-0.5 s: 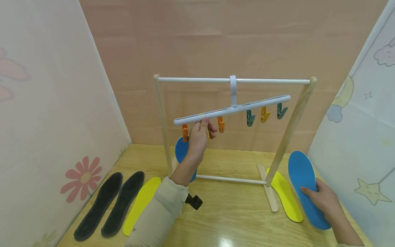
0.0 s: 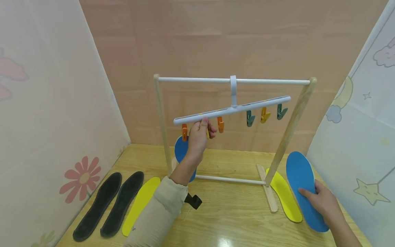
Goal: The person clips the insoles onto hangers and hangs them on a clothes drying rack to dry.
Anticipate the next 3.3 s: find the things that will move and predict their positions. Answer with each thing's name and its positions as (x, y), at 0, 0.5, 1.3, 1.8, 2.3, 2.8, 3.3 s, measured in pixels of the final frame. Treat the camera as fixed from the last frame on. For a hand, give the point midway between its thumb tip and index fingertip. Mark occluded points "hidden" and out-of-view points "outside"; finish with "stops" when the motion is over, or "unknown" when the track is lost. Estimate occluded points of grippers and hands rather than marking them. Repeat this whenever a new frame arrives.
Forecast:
blue insole: (305, 191) (306, 191) (302, 184) (294, 183) (285, 183) (276, 183) (269, 183)
right hand: (309, 189) (309, 187) (306, 180) (298, 178) (289, 180) (278, 181) (272, 180)

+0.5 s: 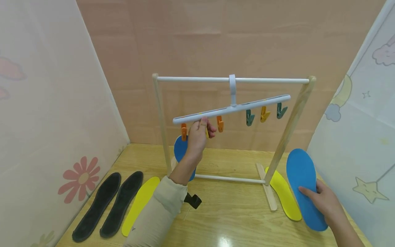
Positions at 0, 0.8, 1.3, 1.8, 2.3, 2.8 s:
blue insole: (305, 189) (302, 183) (293, 182) (285, 182) (275, 182) (269, 182)
right hand: (308, 185) (305, 179) (297, 177) (288, 179) (278, 180) (272, 179)

